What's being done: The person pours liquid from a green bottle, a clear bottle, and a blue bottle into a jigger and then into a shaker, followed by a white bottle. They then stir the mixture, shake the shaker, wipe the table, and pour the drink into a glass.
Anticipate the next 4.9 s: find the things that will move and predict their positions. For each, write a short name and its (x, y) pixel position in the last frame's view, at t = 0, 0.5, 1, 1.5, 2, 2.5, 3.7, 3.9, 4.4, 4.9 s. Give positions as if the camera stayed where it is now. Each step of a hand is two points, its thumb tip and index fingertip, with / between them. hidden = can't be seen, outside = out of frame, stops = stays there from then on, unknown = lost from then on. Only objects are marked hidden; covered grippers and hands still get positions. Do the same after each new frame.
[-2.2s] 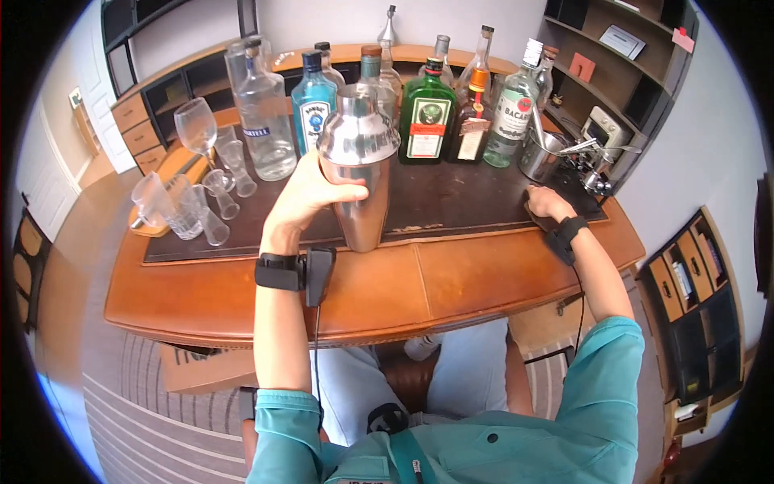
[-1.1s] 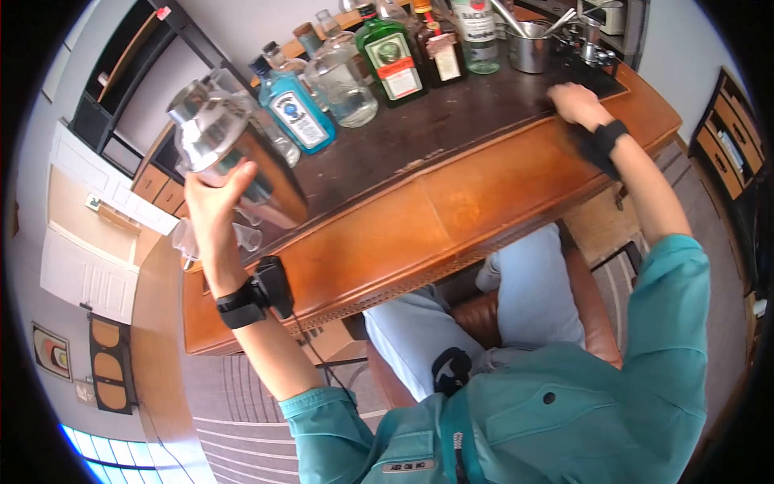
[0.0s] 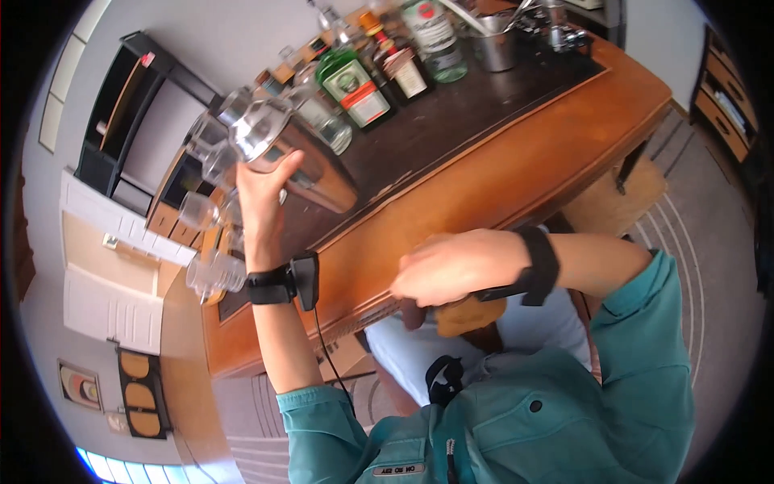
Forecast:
steel cocktail shaker cup: (312, 172) (514, 50) (515, 53) (502, 43) stops
steel shaker lid: (255, 122) outside stops
brown wiping cloth: (462, 315) (618, 104) (607, 106) (602, 101) (607, 103) (611, 101) (603, 97) stops
left hand: (299, 156)/(287, 146) (517, 26)/(489, 15) (529, 35)/(475, 17) (546, 101)/(533, 85) (609, 144)/(604, 117) (599, 154)/(600, 115) (567, 128)/(570, 91) (424, 156)/(417, 133) (193, 286)/(191, 289) (224, 267)/(191, 266)
right hand: (425, 299)/(411, 292) (623, 90)/(619, 80) (619, 87)/(618, 82) (617, 109)/(617, 91) (627, 88)/(629, 84) (640, 91)/(643, 78) (554, 77)/(569, 81) (445, 117)/(464, 113) (392, 92)/(403, 115) (397, 86)/(406, 112)

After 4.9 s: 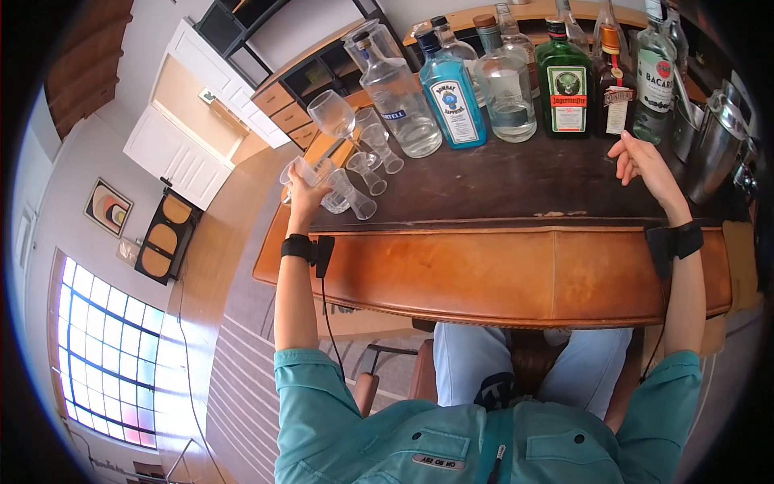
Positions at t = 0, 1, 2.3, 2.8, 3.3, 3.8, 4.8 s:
cut-glass tumbler: (330, 189) (349, 162) (557, 150) (553, 145) stops
stemmed wine glass: (335, 119) (335, 119) (335, 119) (335, 119) (337, 117) (290, 73) (467, 111)
left hand: (332, 183)/(294, 164) (350, 136)/(292, 102) (563, 155)/(514, 91) (367, 112)/(314, 96) (340, 106)/(327, 113) (290, 53)/(283, 56) (464, 88)/(443, 82)

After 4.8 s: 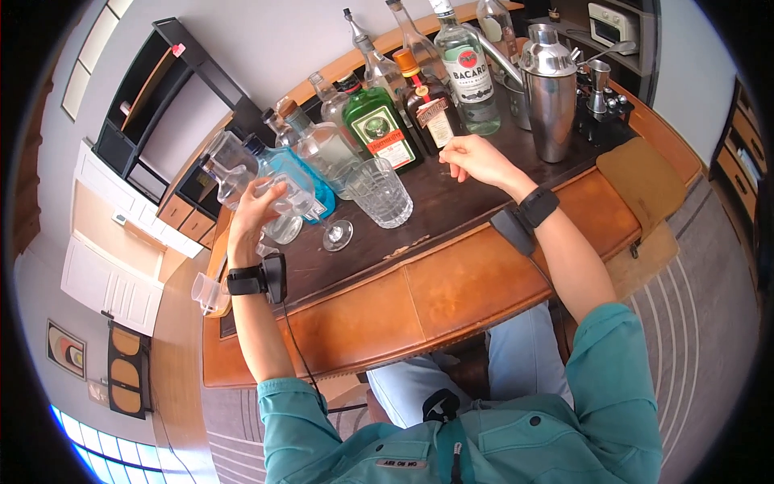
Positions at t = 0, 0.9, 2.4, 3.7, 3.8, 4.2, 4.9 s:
steel cocktail shaker cup: (553, 115) (554, 110) (445, 171) (438, 217) stops
steel shaker lid: (547, 53) (541, 59) (461, 110) hidden hidden hidden hidden
left hand: (280, 183)/(272, 178) (349, 145)/(321, 116) (443, 209)/(396, 172) (404, 259)/(418, 175) stops
right hand: (442, 155)/(444, 164) (516, 84)/(574, 64) (430, 165)/(432, 120) (453, 165)/(451, 133) (452, 170)/(450, 138) (462, 167)/(464, 138) (464, 137)/(488, 128)

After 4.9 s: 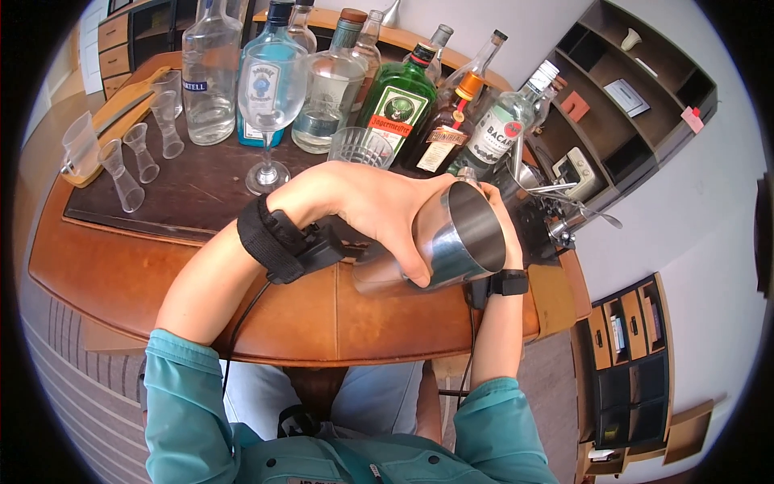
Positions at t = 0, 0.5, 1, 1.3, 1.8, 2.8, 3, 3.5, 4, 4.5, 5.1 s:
steel cocktail shaker cup: (435, 246) (434, 245) (434, 239) (438, 194) (421, 76) (368, 25) (368, 29) (372, 28) (380, 32) (370, 37) (436, 114)
left hand: (417, 285)/(461, 198) (414, 281)/(460, 196) (423, 274)/(435, 186) (432, 228)/(430, 145) (322, 138)/(291, 49) (233, 113)/(220, 64) (255, 108)/(249, 52) (274, 103)/(278, 55) (279, 102)/(277, 57) stops
right hand: (470, 184)/(477, 187) (462, 215)/(470, 183) (486, 265)/(476, 197) (437, 279)/(434, 199) (401, 152)/(459, 73) (418, 74)/(427, 2) (418, 77)/(431, 7) (422, 80)/(439, 20) (433, 78)/(450, 19) (418, 85)/(443, 27) (452, 164)/(479, 107)

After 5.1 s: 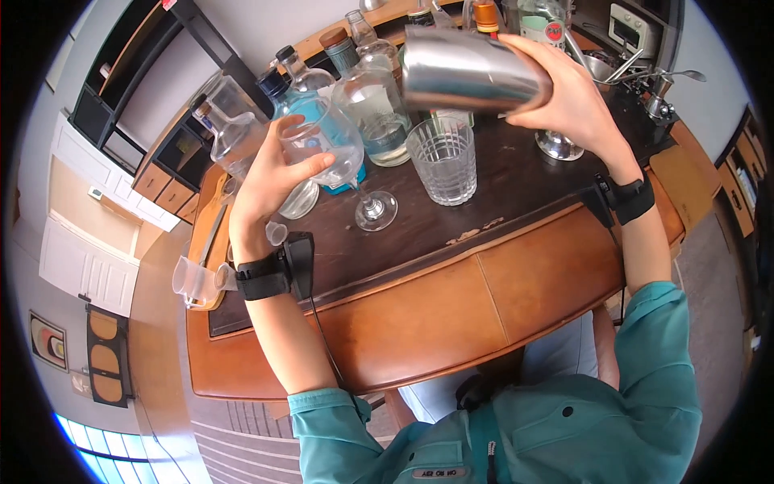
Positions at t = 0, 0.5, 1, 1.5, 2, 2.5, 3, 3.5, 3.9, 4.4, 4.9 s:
steel cocktail shaker cup: (474, 73) (505, 93) (497, 95) (485, 103) (481, 104) (533, 76) (515, 114) (518, 131) stops
left hand: (332, 157)/(301, 120) (329, 159)/(306, 119) (330, 160)/(306, 120) (330, 160)/(305, 119) (331, 159)/(305, 119) (330, 160)/(299, 117) (328, 159)/(299, 116) (326, 160)/(299, 118) (320, 164)/(287, 116) (293, 181)/(236, 144) (361, 173)/(335, 157)
right hand: (523, 110)/(506, 39) (556, 117)/(537, 53) (550, 108)/(530, 56) (549, 91)/(518, 66) (546, 99)/(519, 66) (540, 110)/(542, 36) (547, 171)/(525, 122) (549, 187)/(541, 170) (567, 167)/(534, 112) (597, 69)/(571, 61) (582, 69)/(560, 78)

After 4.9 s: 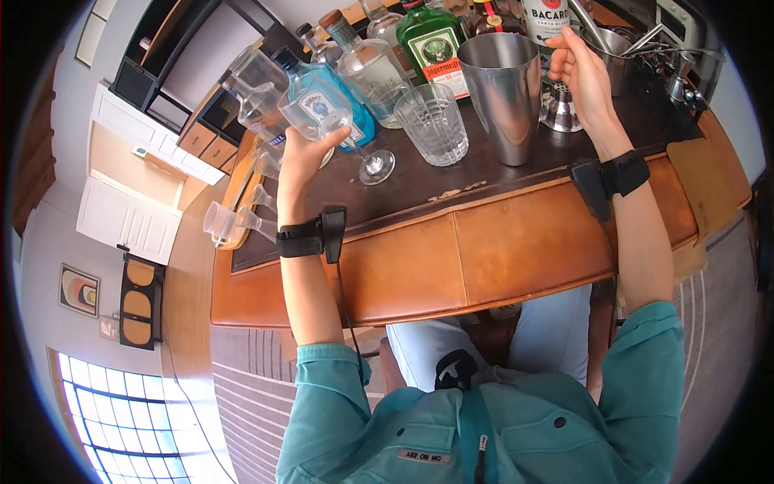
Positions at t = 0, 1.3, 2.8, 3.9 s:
cut-glass tumbler: (433, 125) (433, 125) (433, 125) (365, 202)
stemmed wine glass: (319, 113) (205, 231) (213, 179) (206, 183)
left hand: (348, 133)/(333, 119) (210, 228)/(197, 230) (218, 161)/(199, 157) (366, 216)/(339, 173)
right hand: (565, 32)/(546, 43) (569, 34)/(546, 47) (558, 40)/(551, 51) (556, 46)/(544, 53)

